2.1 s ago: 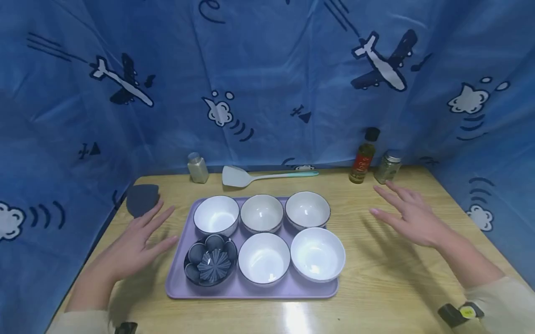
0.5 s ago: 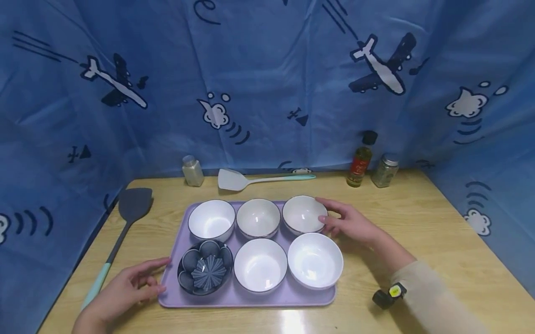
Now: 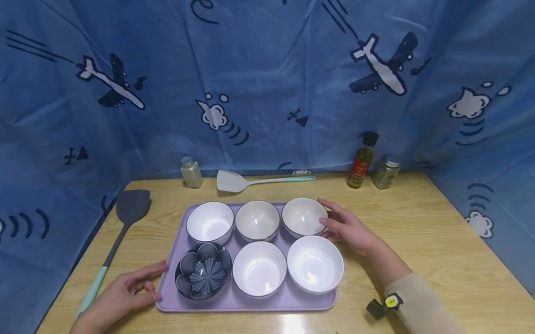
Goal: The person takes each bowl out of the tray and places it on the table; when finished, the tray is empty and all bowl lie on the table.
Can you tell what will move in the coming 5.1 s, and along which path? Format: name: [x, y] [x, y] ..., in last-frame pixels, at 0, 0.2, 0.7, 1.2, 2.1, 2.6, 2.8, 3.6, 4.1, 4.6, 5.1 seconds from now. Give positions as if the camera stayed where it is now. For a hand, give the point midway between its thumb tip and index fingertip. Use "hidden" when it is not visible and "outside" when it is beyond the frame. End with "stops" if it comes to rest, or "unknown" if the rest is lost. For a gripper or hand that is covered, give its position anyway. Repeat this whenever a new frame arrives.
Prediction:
small cream bowl with dark rim: [304, 217] [304, 217] [307, 217] [327, 199] [338, 197] stops
right hand: [317, 208] [317, 208] [320, 208] [339, 194] [351, 194] [350, 194] [351, 194] [347, 191] [330, 213] [323, 231] [318, 239]

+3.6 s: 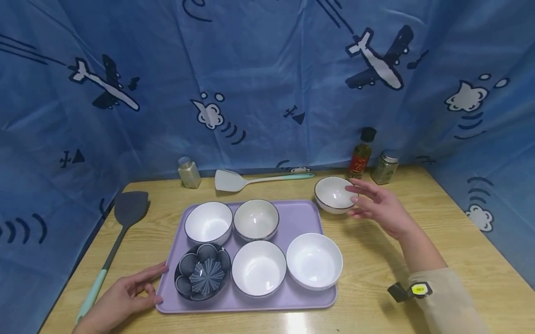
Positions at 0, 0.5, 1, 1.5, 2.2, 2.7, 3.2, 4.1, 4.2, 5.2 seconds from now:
wide all-white bowl: [314, 262] [314, 262] [314, 262] [315, 261] [316, 262] [327, 242] [344, 216] [381, 185] [383, 184] [384, 192]
right hand: [345, 188] [329, 211] [322, 229] [317, 237] [319, 240] [331, 223] [352, 204] [389, 181] [391, 181] [393, 189]

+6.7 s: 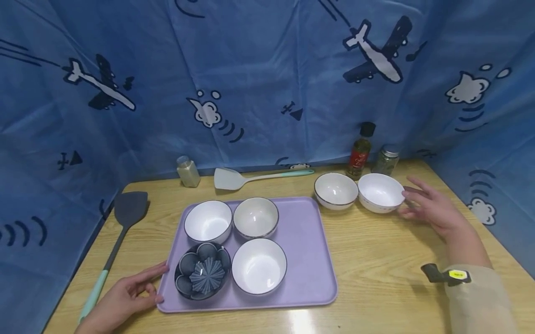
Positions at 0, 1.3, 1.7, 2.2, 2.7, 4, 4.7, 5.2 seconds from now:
beige bowl with dark rim: [256, 218] [256, 218] [256, 218] [256, 218] [255, 218] [296, 212] [338, 228] [348, 230]
right hand: [398, 183] [337, 188] [301, 198] [276, 207] [267, 207] [307, 200] [345, 214] [355, 216]

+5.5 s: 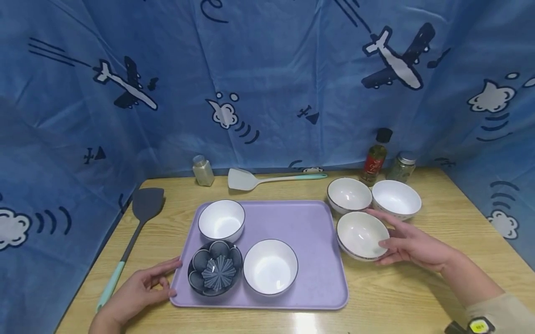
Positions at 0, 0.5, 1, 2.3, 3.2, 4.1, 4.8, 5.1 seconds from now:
white bowl with black rim: [270, 267] [270, 267] [270, 267] [270, 267] [270, 267] [271, 267] [275, 267] [289, 259]
right hand: [369, 222] [367, 222] [366, 223] [369, 209] [309, 230] [282, 247] [285, 249] [299, 242]

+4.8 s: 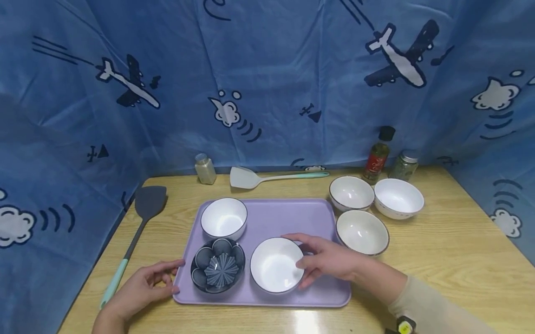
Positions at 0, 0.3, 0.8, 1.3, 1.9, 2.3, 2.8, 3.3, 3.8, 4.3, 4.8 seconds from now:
white bowl with black rim: [277, 265] [291, 257] [333, 250] [382, 239] [427, 231] [425, 233] [420, 236] stops
right hand: [287, 247] [301, 240] [341, 232] [389, 224] [429, 217] [426, 218] [421, 222] [418, 222] [419, 221] [433, 212] [423, 208]

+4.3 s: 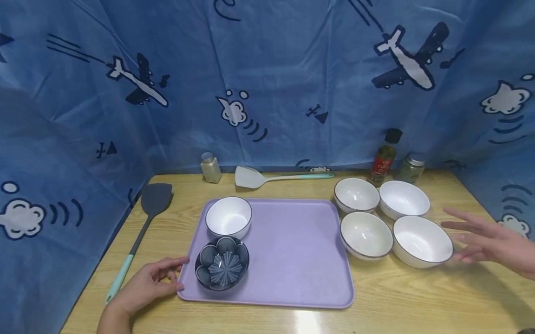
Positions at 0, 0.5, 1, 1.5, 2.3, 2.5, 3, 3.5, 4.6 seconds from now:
white bowl with black rim: [228, 217] [228, 217] [228, 217] [228, 217] [228, 217] [228, 217] [228, 217] [229, 217] [256, 216]
right hand: [440, 216] [429, 211] [387, 214] [341, 212] [281, 210] [270, 214] [250, 209] [247, 207] [275, 205]

